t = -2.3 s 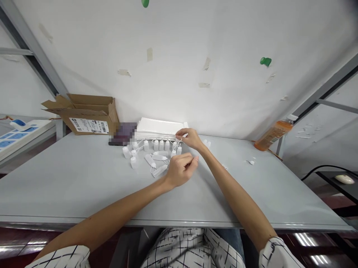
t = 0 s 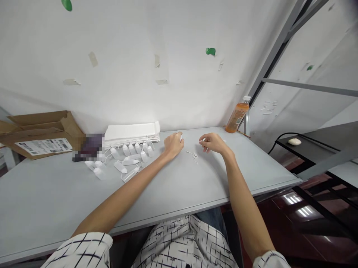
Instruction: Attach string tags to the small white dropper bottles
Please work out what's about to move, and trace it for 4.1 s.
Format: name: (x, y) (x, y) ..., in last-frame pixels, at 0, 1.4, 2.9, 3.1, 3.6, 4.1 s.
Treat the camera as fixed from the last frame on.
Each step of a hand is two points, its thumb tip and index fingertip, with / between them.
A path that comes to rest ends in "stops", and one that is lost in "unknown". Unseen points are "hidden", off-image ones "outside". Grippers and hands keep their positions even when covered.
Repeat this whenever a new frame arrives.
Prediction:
small white dropper bottle: (181, 138) hidden (171, 156) stops
thin white string tag: (191, 153) (192, 152) (177, 157) (180, 154) (181, 155) (178, 153)
left hand: (181, 139)/(181, 135) (176, 153)/(174, 154) (176, 156)/(176, 160) (177, 156)/(177, 158) stops
right hand: (202, 144)/(200, 145) (195, 151)/(196, 153) (175, 152)/(177, 155) (176, 151)/(177, 154) (175, 152)/(175, 154) (173, 157)/(173, 155)

